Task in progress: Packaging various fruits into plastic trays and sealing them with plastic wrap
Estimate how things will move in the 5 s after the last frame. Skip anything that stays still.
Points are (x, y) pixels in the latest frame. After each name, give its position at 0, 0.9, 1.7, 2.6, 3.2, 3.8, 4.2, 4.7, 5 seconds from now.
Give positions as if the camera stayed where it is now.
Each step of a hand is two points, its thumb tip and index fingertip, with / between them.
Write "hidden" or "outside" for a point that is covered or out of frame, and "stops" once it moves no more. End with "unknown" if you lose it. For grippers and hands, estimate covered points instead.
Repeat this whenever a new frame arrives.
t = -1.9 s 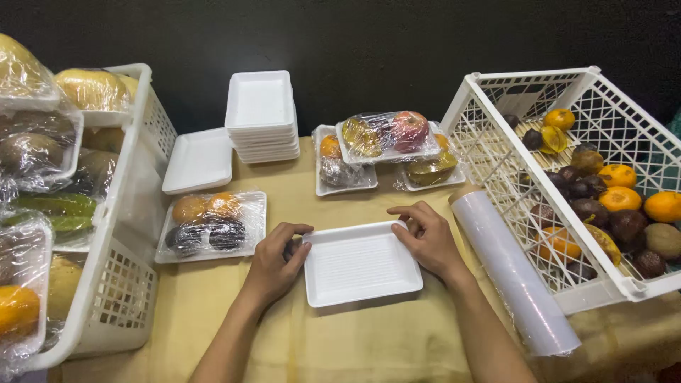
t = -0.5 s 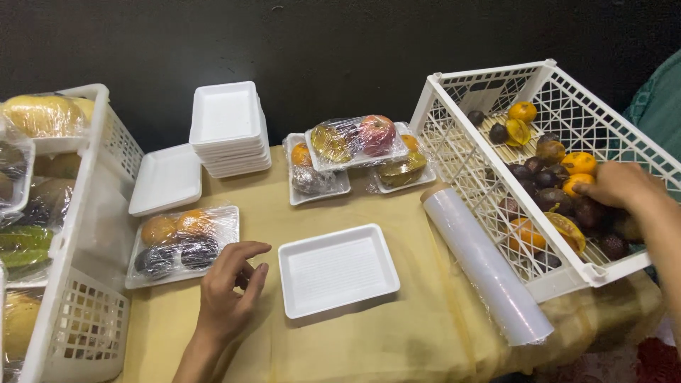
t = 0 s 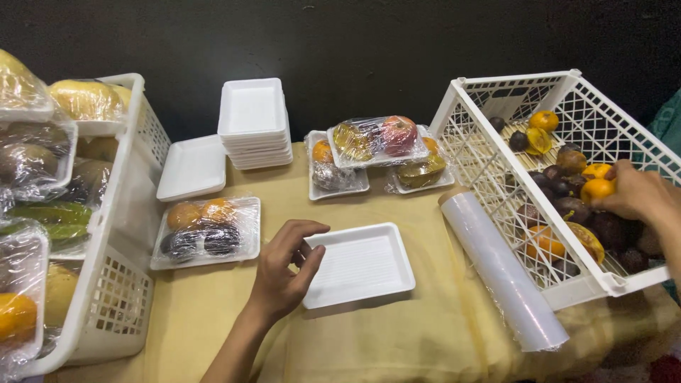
small orange tangerine: (598, 191) (392, 255) (316, 249) (322, 252) stops
orange tangerine with dark spot: (598, 172) (598, 172) (598, 172) (598, 172) (597, 174) (600, 167) (560, 159) (457, 203) (418, 224)
left hand: (321, 247)/(326, 233) (399, 276)/(396, 230) (323, 270)/(316, 231) (329, 269)/(328, 233) (332, 266)/(331, 228) (349, 245)/(350, 212) (468, 229)/(469, 180) (455, 227)/(439, 176) (362, 239)/(359, 205)
right hand: (588, 205)/(611, 181) (405, 272)/(392, 254) (380, 233)/(369, 224) (639, 166)/(638, 154) (610, 193)/(594, 153) (589, 188)/(609, 152) (553, 182)/(571, 136) (440, 227)/(484, 193) (415, 244)/(431, 197)

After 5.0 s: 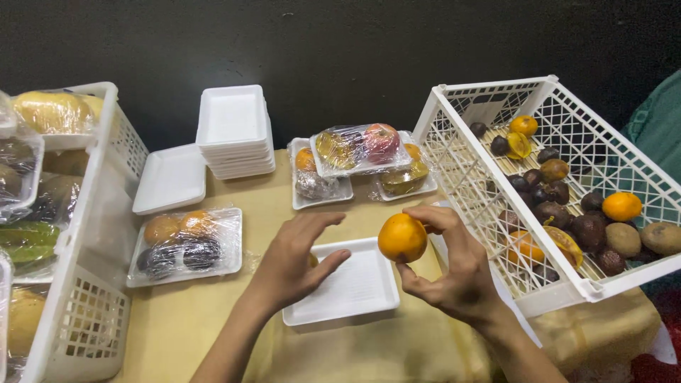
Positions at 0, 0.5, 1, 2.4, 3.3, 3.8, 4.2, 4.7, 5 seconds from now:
orange tangerine with dark spot: (402, 237) (339, 258) stops
round dark mangosteen: (551, 215) (551, 215) (551, 215) (563, 206) (352, 277) (328, 293) (326, 295) stops
left hand: (347, 254)/(343, 219) (321, 290)/(322, 241) (320, 292)/(323, 250) (350, 280)/(346, 230) (355, 306)/(348, 258) (326, 314)/(333, 276) (323, 314)/(338, 278) (322, 313)/(333, 281) (351, 302)/(359, 263)
right hand: (399, 259)/(414, 212) (342, 279)/(332, 238) (349, 279)/(339, 238) (563, 219)/(566, 173) (371, 297)/(360, 250) (408, 271)/(399, 242) (525, 243)/(523, 214) (552, 223)/(515, 196) (524, 228)/(515, 215)

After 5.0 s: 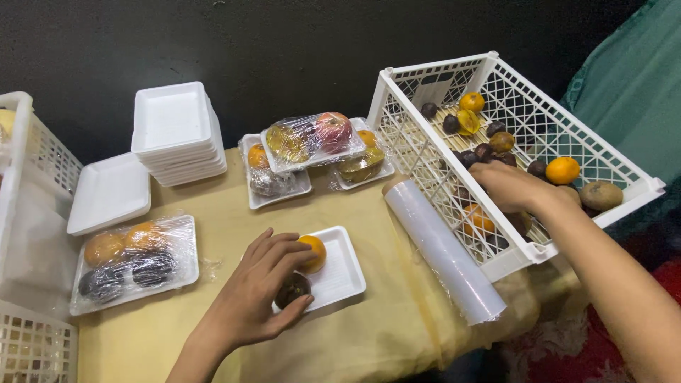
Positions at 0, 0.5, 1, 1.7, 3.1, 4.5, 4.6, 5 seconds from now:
pointed dark brown fruit: (465, 196) (497, 160) (361, 237) (318, 284) (285, 299) stops
roll of plastic wrap: (443, 250) (443, 250) (443, 250) (443, 250) (410, 249) (361, 237) (368, 232) (369, 231)
left hand: (310, 298)/(313, 258) (394, 250)/(401, 202) (361, 258)/(360, 216) (315, 272)/(315, 252) (349, 263)/(345, 246) (350, 260)/(333, 246) (355, 269)/(341, 266) (350, 276)/(342, 286)
right hand: (476, 201)/(467, 190) (523, 182)/(504, 129) (376, 258)/(375, 202) (320, 291)/(332, 265) (432, 254)/(417, 231) (354, 260)/(380, 201) (360, 256)/(385, 197) (369, 244)/(378, 196)

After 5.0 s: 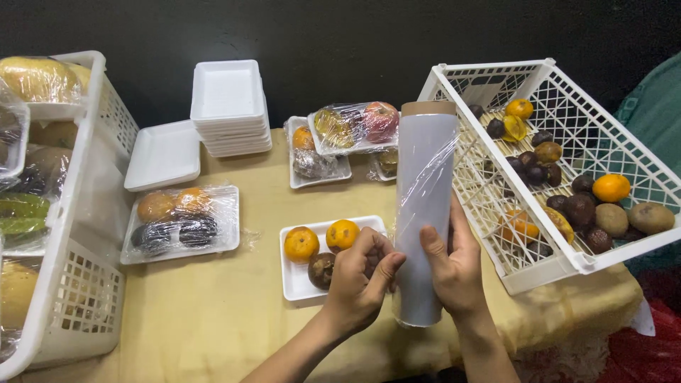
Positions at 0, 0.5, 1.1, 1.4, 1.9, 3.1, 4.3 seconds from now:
roll of plastic wrap: (424, 214) (448, 194) (448, 188) (451, 183) (464, 172) (433, 230) (399, 228)
left hand: (402, 254)/(391, 264) (401, 272)/(394, 272) (402, 291)/(397, 264) (394, 277)/(392, 279) (390, 292)/(387, 295) (337, 225)/(353, 212) (283, 239)/(285, 216)
right hand: (426, 225)/(433, 183) (458, 208)/(449, 175) (464, 196)/(451, 169) (466, 192)/(455, 167) (458, 194)/(494, 155) (430, 254)/(407, 215) (395, 214)/(388, 201)

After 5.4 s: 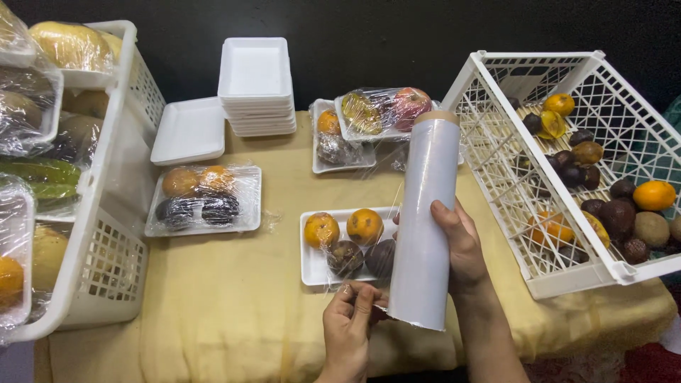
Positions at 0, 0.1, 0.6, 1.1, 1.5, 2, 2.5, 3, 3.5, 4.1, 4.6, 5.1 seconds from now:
roll of plastic wrap: (426, 220) (425, 220) (435, 218) (431, 228) (429, 231) (436, 224) (435, 225) (444, 220) (448, 235) (451, 237) (448, 235) (444, 232)
left hand: (367, 286)/(376, 298) (366, 285)/(374, 297) (356, 287)/(366, 294) (308, 281)/(314, 318) (330, 253)/(317, 269) (287, 230)/(292, 214) (289, 214)/(299, 189) (269, 219)/(274, 193) (258, 236)/(260, 211) (270, 259)/(281, 225) (274, 248)/(269, 228) (350, 255)/(316, 213)
right hand: (434, 203)/(416, 192) (435, 202)/(417, 196) (441, 204)/(443, 169) (425, 210)/(434, 171) (429, 213)/(426, 186) (434, 225)/(425, 196) (437, 241)/(422, 202) (427, 234)/(441, 188) (438, 244)/(450, 191) (440, 244)/(450, 205) (436, 246)/(445, 204) (405, 253)/(419, 211)

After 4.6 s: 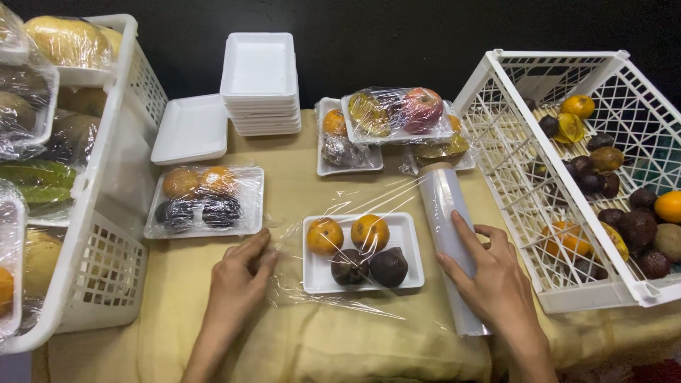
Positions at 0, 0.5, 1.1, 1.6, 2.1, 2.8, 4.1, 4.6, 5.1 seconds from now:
white foam tray: (362, 253) (362, 253) (360, 253) (367, 250) (369, 245) (370, 248) (379, 229) (372, 240) (367, 239)
small orange tangerine: (325, 236) (325, 236) (325, 236) (340, 228) (345, 222) (344, 226) (325, 205) (326, 213) (321, 214)
orange tangerine with dark spot: (369, 233) (369, 233) (369, 233) (382, 229) (385, 227) (384, 231) (388, 198) (384, 212) (380, 213)
round dark mangosteen: (349, 267) (349, 267) (349, 267) (363, 263) (363, 258) (365, 265) (357, 246) (353, 253) (350, 253)
pointed dark brown fruit: (388, 267) (388, 267) (388, 267) (399, 265) (401, 264) (400, 267) (412, 245) (405, 257) (399, 257)
roll of plastic wrap: (456, 249) (452, 251) (452, 251) (452, 251) (452, 251) (452, 251) (452, 251) (452, 251) (426, 261)
left hand: (274, 256)/(269, 235) (352, 268)/(318, 222) (351, 271)/(304, 226) (356, 267)/(318, 211) (337, 243)/(325, 207) (361, 249)/(337, 202) (324, 235)/(296, 189) (331, 242)/(304, 193) (326, 240)/(299, 195)
right hand: (443, 259)/(455, 214) (411, 268)/(427, 223) (382, 276)/(411, 226) (389, 272)/(403, 227) (393, 269)/(409, 227) (390, 272)/(408, 229) (462, 248)/(458, 213) (449, 364)/(410, 342) (428, 339)/(437, 343)

